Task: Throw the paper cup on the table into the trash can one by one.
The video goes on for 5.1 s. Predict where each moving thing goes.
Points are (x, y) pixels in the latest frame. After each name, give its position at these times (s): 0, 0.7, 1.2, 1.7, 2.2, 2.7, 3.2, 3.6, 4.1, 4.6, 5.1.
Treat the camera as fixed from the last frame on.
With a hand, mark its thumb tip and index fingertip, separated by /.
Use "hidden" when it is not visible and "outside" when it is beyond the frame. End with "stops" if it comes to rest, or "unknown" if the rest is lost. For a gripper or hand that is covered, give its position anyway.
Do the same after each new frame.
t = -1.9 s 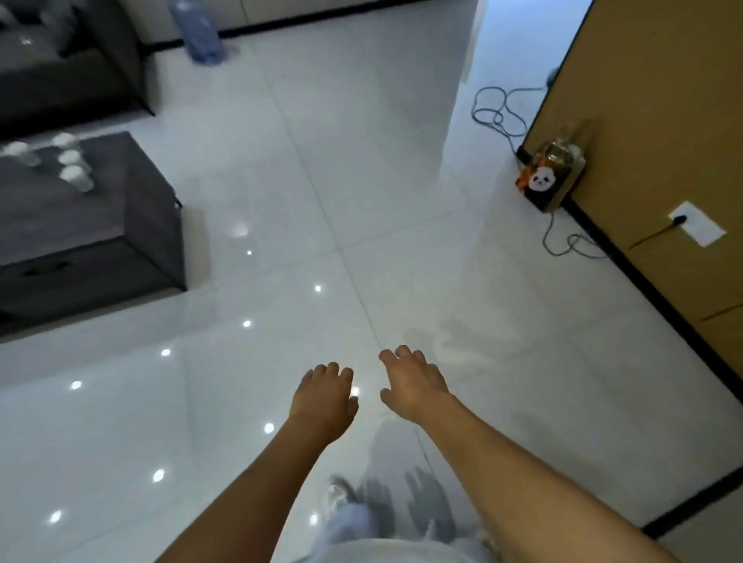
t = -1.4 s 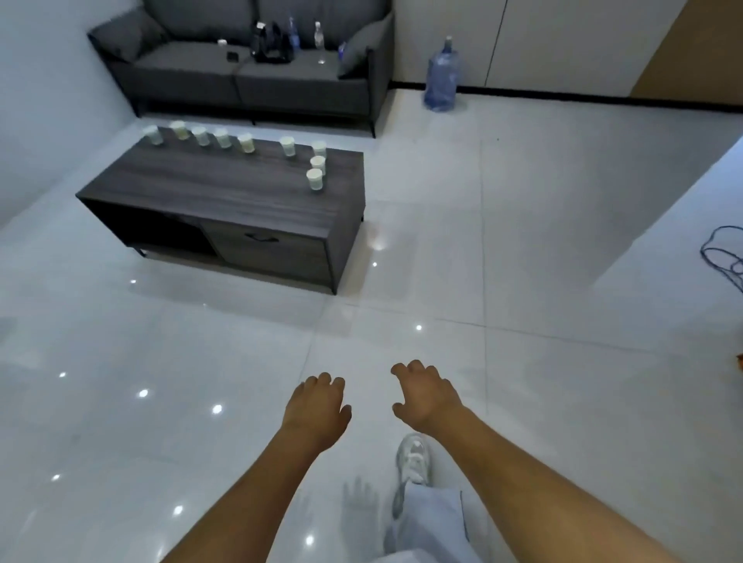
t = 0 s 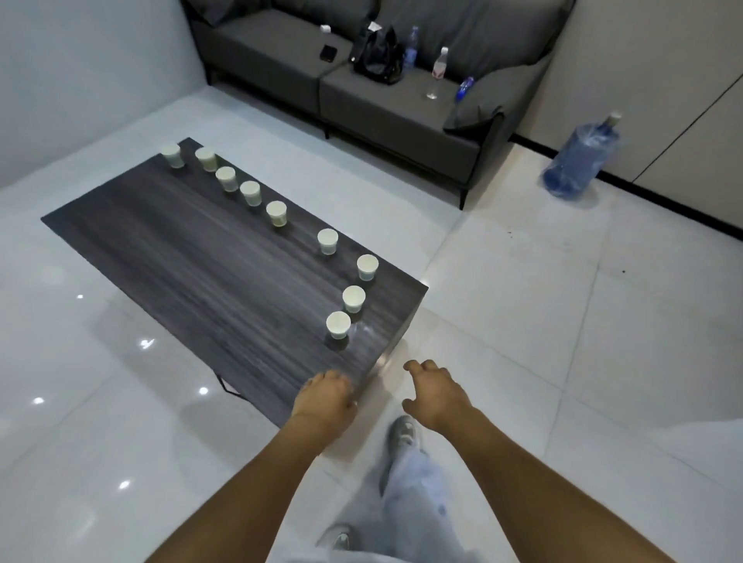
white paper cup: (338, 325) (338, 325) (338, 325) (346, 324) (349, 347) outside outside outside hidden hidden hidden
white paper cup: (354, 300) (354, 300) (354, 300) (359, 303) (342, 314) (401, 525) outside outside hidden hidden hidden
left hand: (353, 398)/(347, 383) (351, 294)/(343, 293) (352, 303)/(335, 296) (351, 321)/(336, 310) (358, 341)/(336, 340) outside outside outside unknown
right hand: (407, 398)/(407, 363) (380, 276)/(375, 262) (355, 292)/(340, 276) (364, 303)/(347, 297) (353, 312)/(326, 315) (418, 515)/(386, 546) outside outside unknown

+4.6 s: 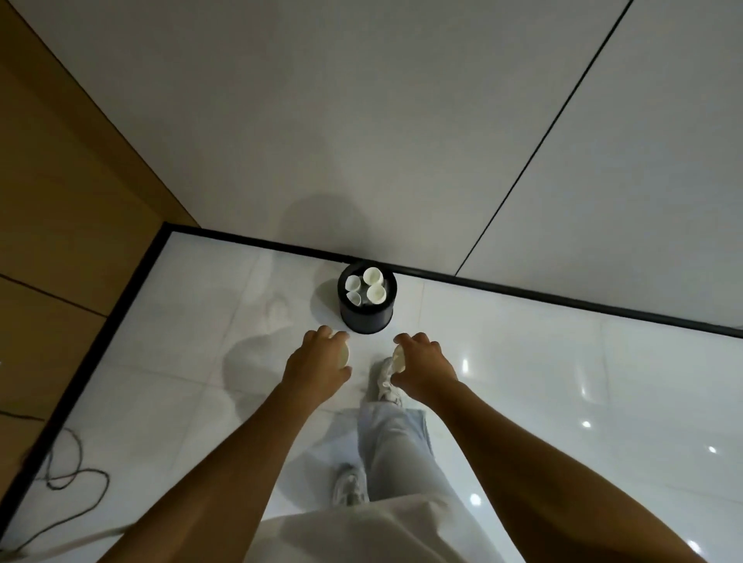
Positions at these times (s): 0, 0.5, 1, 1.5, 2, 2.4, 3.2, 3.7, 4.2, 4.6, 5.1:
white paper cup: (342, 354) (349, 251) (349, 211) (367, 225) (371, 250) (372, 268) (372, 278) (372, 269) (372, 269) (372, 269) hidden
white paper cup: (399, 359) (393, 248) (376, 231) (377, 246) (373, 269) (375, 279) (375, 288) (374, 285) (374, 285) (374, 285) hidden
left hand: (352, 361)/(345, 329) (357, 255)/(351, 237) (351, 218)/(360, 204) (367, 232)/(382, 222) (368, 253)/(382, 251) (366, 271)/(381, 270) (365, 278)/(381, 277) (361, 269)/(378, 266) (358, 287)/(381, 291) (331, 468)/(364, 475) outside
right hand: (394, 375)/(396, 335) (389, 259)/(391, 236) (370, 235)/(384, 223) (369, 247)/(389, 242) (366, 268)/(383, 268) (369, 278)/(385, 277) (367, 288)/(387, 283) (359, 282)/(381, 282) (341, 307)/(365, 321) (296, 509)/(322, 550) outside

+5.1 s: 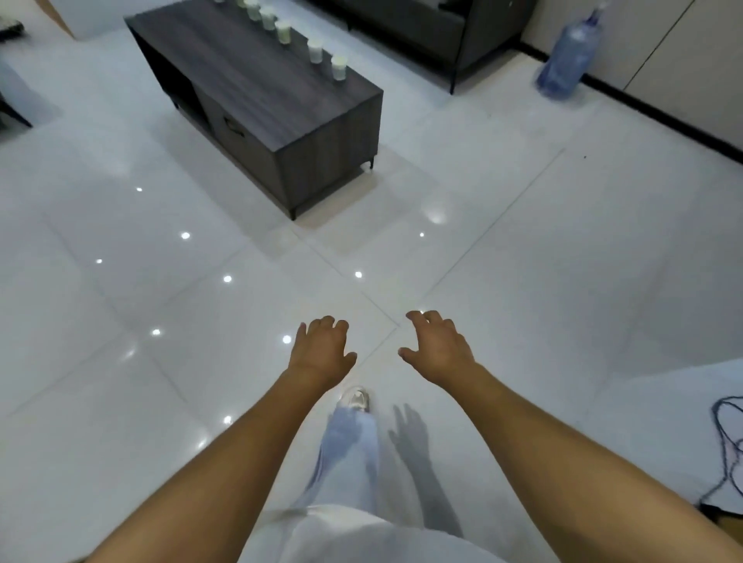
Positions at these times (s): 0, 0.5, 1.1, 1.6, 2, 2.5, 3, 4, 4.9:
white paper cup: (339, 67) (339, 67) (339, 67) (339, 67) (339, 67) (339, 67) (339, 67) (346, 60) (414, 40)
white paper cup: (316, 51) (316, 51) (316, 51) (316, 51) (316, 51) (316, 51) (316, 51) (328, 46) (379, 31)
left hand: (354, 350)/(343, 324) (382, 166)/(372, 153) (413, 59)/(403, 55) (391, 4)/(383, 5) outside outside outside/(331, 9) (348, 50)/(336, 56) (417, 25)/(407, 36)
right hand: (400, 346)/(410, 312) (415, 169)/(421, 152) (438, 60)/(438, 50) outside outside outside outside (332, 39)/(318, 43) (386, 15)/(375, 26)

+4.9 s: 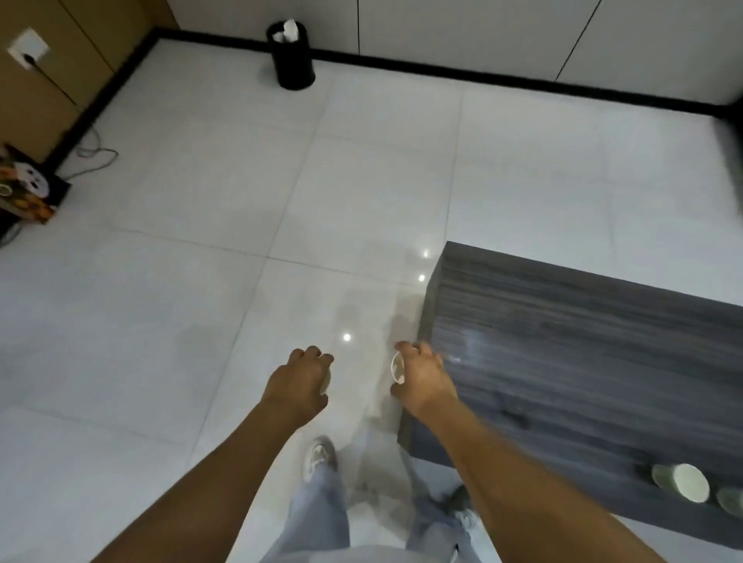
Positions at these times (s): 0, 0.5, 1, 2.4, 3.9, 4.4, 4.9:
white paper cup: (324, 375) (222, 262) (251, 110) outside outside (288, 27) (280, 15)
white paper cup: (399, 367) (289, 255) (311, 103) outside outside (287, 19) (281, 12)
left hand: (325, 389)/(331, 352) (219, 266)/(224, 236) (249, 106)/(251, 90) outside outside (294, 24)/(282, 27) (286, 14)/(272, 20)
right hand: (397, 382)/(398, 341) (285, 267)/(284, 233) (306, 108)/(306, 89) outside outside (290, 18)/(280, 22) (286, 11)/(273, 15)

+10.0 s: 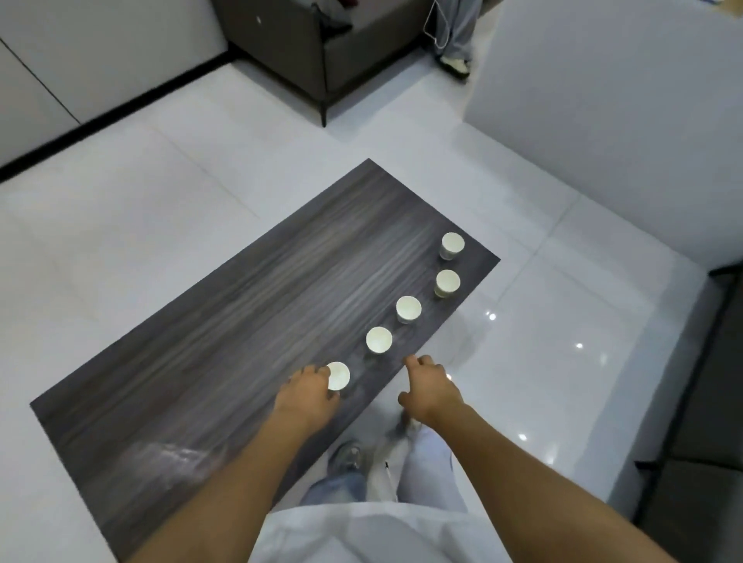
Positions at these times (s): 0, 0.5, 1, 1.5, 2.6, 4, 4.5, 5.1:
green and white paper cup: (336, 376) (336, 376) (336, 376) (329, 383) outside outside outside outside
white paper cup: (378, 340) (378, 340) (378, 340) (368, 342) outside outside outside outside
left hand: (336, 388)/(325, 373) (353, 357)/(338, 346) (351, 380)/(343, 355) (338, 383)/(327, 365) outside outside outside outside
right hand: (401, 390)/(404, 361) (400, 328)/(384, 308) (378, 353)/(363, 334) (374, 350)/(354, 336) outside outside outside outside

